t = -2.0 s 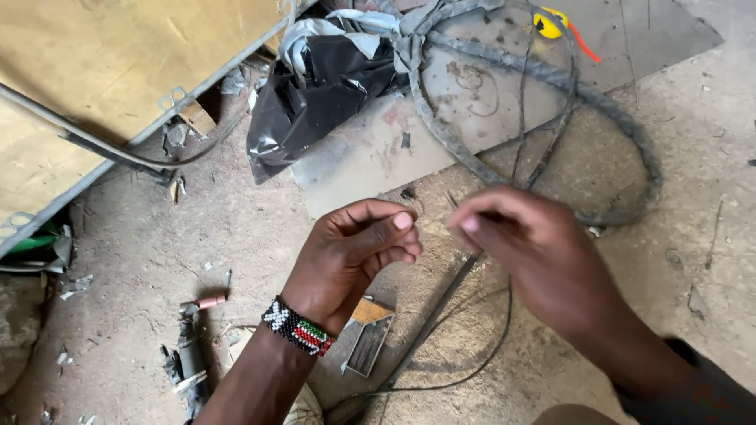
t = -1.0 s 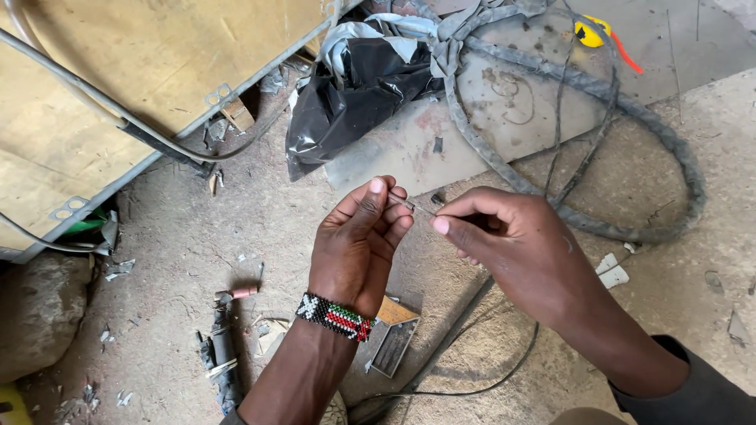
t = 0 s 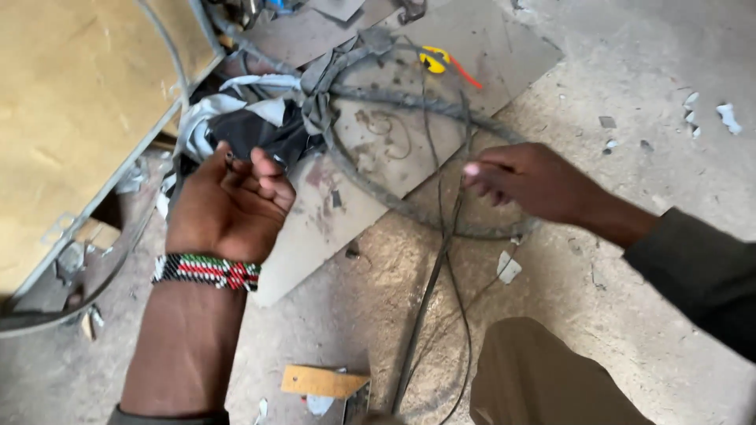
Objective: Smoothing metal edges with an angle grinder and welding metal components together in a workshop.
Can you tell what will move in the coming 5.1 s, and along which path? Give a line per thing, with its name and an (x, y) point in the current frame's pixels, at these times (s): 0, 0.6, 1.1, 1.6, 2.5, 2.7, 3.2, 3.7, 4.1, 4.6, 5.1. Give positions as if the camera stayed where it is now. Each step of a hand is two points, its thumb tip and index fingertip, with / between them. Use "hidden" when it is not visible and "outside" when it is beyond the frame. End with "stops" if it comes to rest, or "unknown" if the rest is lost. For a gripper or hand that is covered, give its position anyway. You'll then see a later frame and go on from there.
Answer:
long thin metal filler rod: hidden hidden (506, 62) (475, 122) (324, 411) (334, 418) outside outside outside outside outside
small metal collet tube: (229, 159) (346, 116) (303, 136) (251, 159) (253, 354) (262, 353) (272, 381) (279, 392) (285, 399) (317, 396) (303, 377)
left hand: (234, 146)/(242, 161) (343, 95)/(351, 110) (337, 107)/(347, 117) (225, 137)/(248, 159) (218, 342)/(244, 348) (230, 343)/(255, 349) (238, 363)/(260, 377) (243, 376)/(267, 391) (254, 380)/(268, 390) (313, 383)/(313, 378) (285, 370)/(300, 368)
right hand: (473, 169)/(471, 188) (527, 110)/(524, 103) (501, 97)/(498, 96) unknown

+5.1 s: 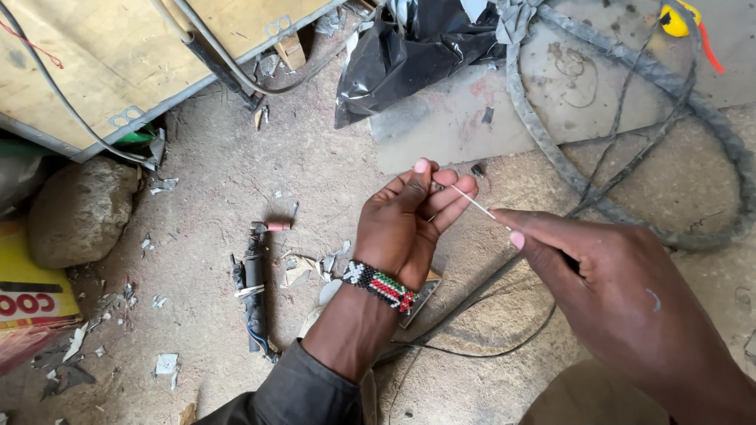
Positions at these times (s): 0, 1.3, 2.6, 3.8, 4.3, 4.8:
long thin metal filler rod: (494, 218) (492, 223) (503, 235) (492, 233) (548, 232) (620, 186)
small metal collet tube: (436, 184) (465, 197) (457, 196) hidden (472, 198) (541, 213)
left hand: (424, 170)/(438, 174) (454, 173)/(465, 183) (444, 179)/(470, 180) (456, 180)/(477, 190) (455, 181)/(476, 181) (526, 216)/(525, 197)
right hand: (518, 242)/(491, 209) (516, 245)/(489, 211) (534, 260)/(522, 278) (509, 257)/(489, 236) (532, 241)/(545, 243) (562, 234)/(556, 217)

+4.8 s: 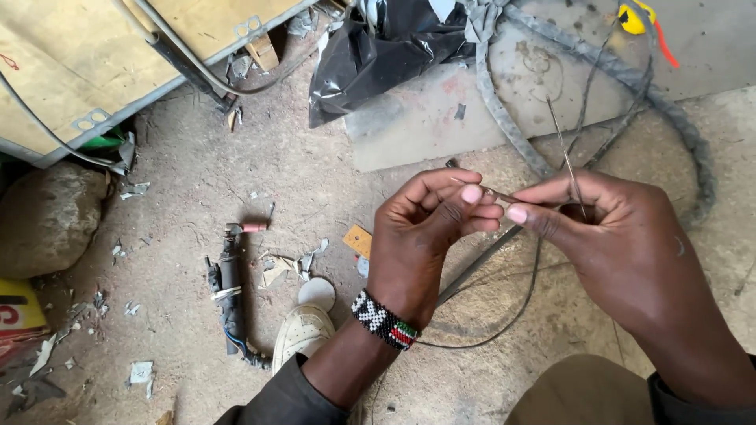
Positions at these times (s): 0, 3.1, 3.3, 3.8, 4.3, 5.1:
TIG welding torch with pink nozzle: (229, 280) (229, 267) (230, 275) (277, 284) (277, 288) (169, 233)
long thin metal filler rod: (568, 165) hidden hidden hidden hidden (357, 185)
small metal collet tube: (497, 195) hidden (396, 227) (311, 219) hidden hidden
left hand: (481, 197)/(481, 180) (243, 280)/(213, 282) (241, 283)/(226, 277) (275, 296)/(260, 284) (279, 297)/(253, 267) (185, 239)/(157, 229)
right hand: (518, 214)/(513, 199) (526, 305)/(494, 287) (407, 227)/(401, 232) (305, 229)/(308, 230) (314, 237)/(305, 239) (369, 222)/(357, 213)

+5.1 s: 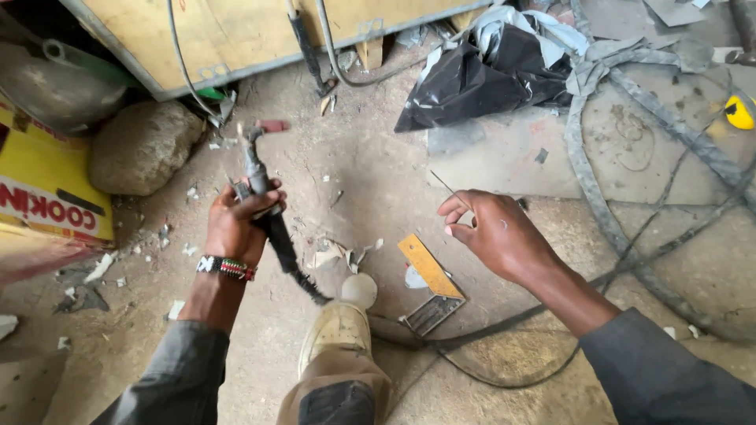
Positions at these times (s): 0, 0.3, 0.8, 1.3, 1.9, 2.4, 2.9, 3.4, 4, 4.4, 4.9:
TIG welding torch with pink nozzle: (261, 189) (378, 117) (520, 205) (535, 224) (382, 286) (370, 307) (393, 303) (409, 309) (414, 312) (421, 320) (429, 324)
long thin metal filler rod: (455, 194) (500, 204) (625, 231) (650, 248) (601, 231) (585, 225) stops
small black torch back cap: (522, 203) (522, 203) (522, 203) (522, 203) (522, 203) (497, 207) (443, 214) (443, 225) (450, 238) (458, 253) (478, 257)
left hand: (277, 198)/(255, 182) (373, 86)/(367, 81) (406, 162)/(407, 162) (420, 173)/(422, 169) (360, 192)/(359, 185) (345, 211)/(338, 214) (367, 213)/(374, 216) (376, 220)/(378, 220) (379, 224)/(379, 222) (387, 230)/(393, 229) (389, 230)/(393, 225)
right hand: (455, 232)/(445, 220) (443, 187)/(444, 146) (551, 259)/(477, 218) (577, 277)/(485, 231) (502, 244)/(486, 246) (523, 198)/(521, 194) (444, 237)/(446, 223) (441, 245)/(453, 239) (454, 247)/(462, 245) (463, 245)/(471, 284) (485, 256)/(485, 287)

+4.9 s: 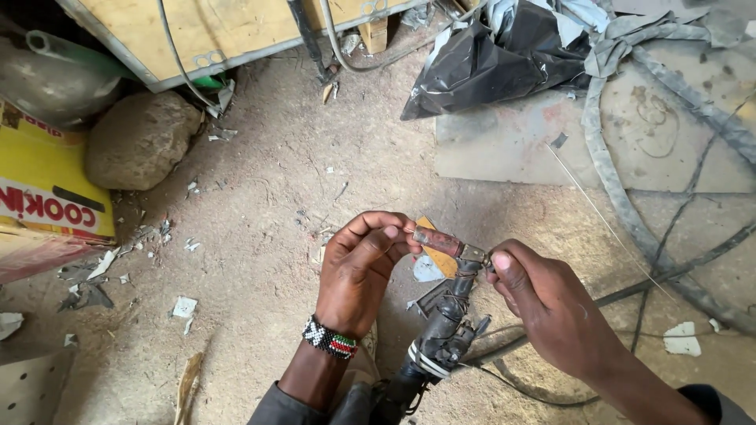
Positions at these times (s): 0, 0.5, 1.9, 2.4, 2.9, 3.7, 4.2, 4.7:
TIG welding torch with pink nozzle: (439, 333) (440, 341) (453, 341) (450, 254) (476, 243) (485, 251) (488, 256) (494, 253)
small black torch back cap: (493, 261) (493, 268) (493, 265) (463, 174) (462, 157) (465, 160) (464, 163) (471, 156)
left hand: (396, 233)/(400, 227) (410, 242)/(417, 240) (480, 351)/(481, 332) (457, 227)/(464, 236) (429, 236)/(444, 237) (387, 205)/(394, 204) (383, 210)/(389, 212) (383, 201)/(386, 202)
right hand: (499, 258)/(498, 291) (501, 268)/(502, 301) (499, 251)/(517, 297) (438, 265)/(441, 243) (457, 250)/(504, 179) (471, 261)/(495, 188) (475, 269)/(493, 193) (482, 270)/(490, 197)

